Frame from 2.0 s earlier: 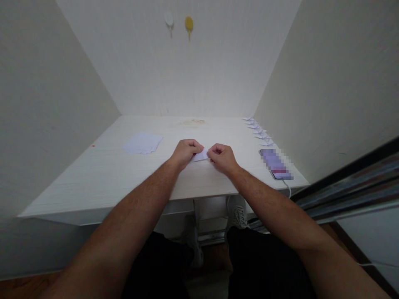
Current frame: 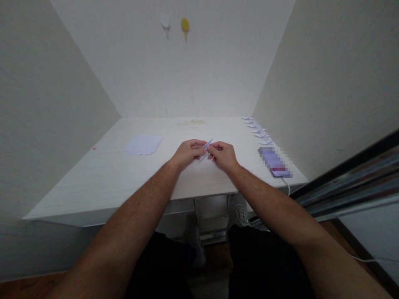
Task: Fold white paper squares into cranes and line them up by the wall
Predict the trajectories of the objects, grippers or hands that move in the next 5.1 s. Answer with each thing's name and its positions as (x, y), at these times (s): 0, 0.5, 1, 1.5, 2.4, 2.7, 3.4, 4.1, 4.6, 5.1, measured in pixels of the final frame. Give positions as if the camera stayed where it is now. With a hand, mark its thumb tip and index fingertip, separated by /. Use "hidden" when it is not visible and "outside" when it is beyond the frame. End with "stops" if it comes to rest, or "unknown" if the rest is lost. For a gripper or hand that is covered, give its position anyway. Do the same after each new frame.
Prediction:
left hand: (208, 152)/(207, 145) (208, 153)/(205, 145) (207, 152)/(204, 145) (210, 152)/(209, 146) (210, 149)/(207, 147) (207, 146)/(204, 143) (207, 149)/(206, 144) (208, 149)/(206, 144) (202, 142)/(200, 140) (207, 148)/(205, 144)
right hand: (206, 147)/(207, 149) (205, 149)/(207, 149) (208, 149)/(209, 148) (212, 151)/(212, 152) (210, 152)/(212, 148) (214, 151)/(220, 147) (208, 147)/(208, 149) (206, 150)/(205, 147) (203, 153)/(202, 147) (208, 146)/(210, 149)

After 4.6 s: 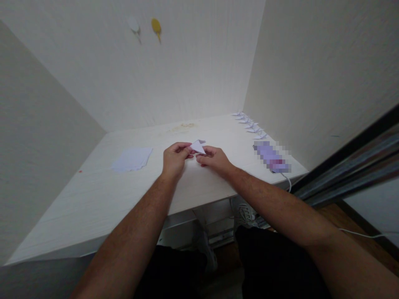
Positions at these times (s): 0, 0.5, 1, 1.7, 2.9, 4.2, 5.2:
folded white paper: (198, 147) (197, 148) (197, 150) (200, 153) (200, 154) (199, 152) (197, 162)
left hand: (194, 147)/(191, 146) (200, 154)/(197, 149) (202, 156)/(197, 154) (202, 154)/(197, 155) (202, 155)/(198, 157) (196, 150)/(193, 152) (199, 152)/(197, 153)
right hand: (196, 159)/(194, 153) (201, 150)/(203, 153) (202, 149)/(203, 148) (203, 149)/(205, 149) (202, 149)/(204, 149) (202, 150)/(205, 154) (200, 158)/(203, 161)

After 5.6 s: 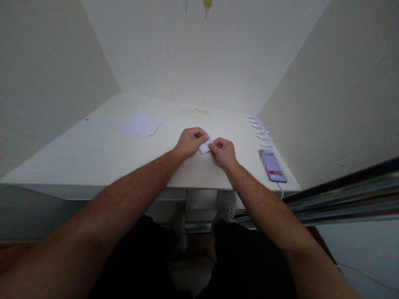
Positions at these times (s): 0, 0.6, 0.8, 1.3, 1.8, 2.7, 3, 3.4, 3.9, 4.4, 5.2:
folded white paper: (206, 146) (210, 142) (212, 141) (212, 141) (212, 141) (207, 137) (208, 136) (208, 136) (208, 135) (206, 140) (208, 144)
left hand: (209, 138)/(207, 139) (209, 138)/(205, 143) (210, 138)/(205, 144) (210, 144)/(205, 149) (210, 145)/(207, 150) (204, 130)/(206, 135) (205, 140)/(202, 129) (206, 141)/(203, 131) (207, 140)/(202, 129) (210, 147)/(206, 140) (209, 141)/(204, 140)
right hand: (209, 144)/(212, 149) (214, 141)/(216, 145) (214, 141)/(217, 145) (215, 139)/(219, 144) (215, 140)/(217, 144) (212, 138)/(212, 139) (213, 141)/(216, 131) (211, 142)/(215, 139) (212, 142)/(215, 137) (210, 141)/(214, 142) (212, 140)/(214, 141)

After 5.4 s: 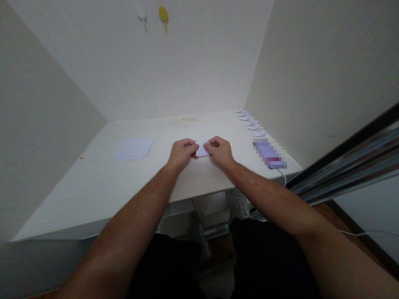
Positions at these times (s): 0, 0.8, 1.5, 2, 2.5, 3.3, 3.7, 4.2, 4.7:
right hand: (204, 144)/(207, 146) (202, 147)/(201, 146) (202, 150)/(201, 149) (203, 152)/(200, 151) (204, 150)/(201, 150) (204, 150)/(202, 150) (202, 151)/(204, 142) (202, 147)/(206, 149) (203, 149)/(206, 152)

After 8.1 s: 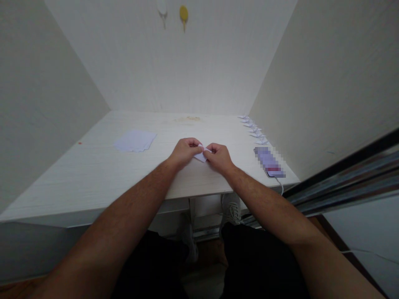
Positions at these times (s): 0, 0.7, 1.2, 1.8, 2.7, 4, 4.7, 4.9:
folded white paper: (202, 154) (202, 157) (202, 149) (202, 152) (199, 142) (202, 147) (203, 150) (202, 152)
right hand: (203, 152)/(205, 155) (202, 151)/(205, 155) (207, 151)/(209, 153) (207, 151)/(208, 153) (204, 146)/(207, 145) (204, 152)/(206, 137) (205, 149)/(209, 150) (205, 151)/(207, 152)

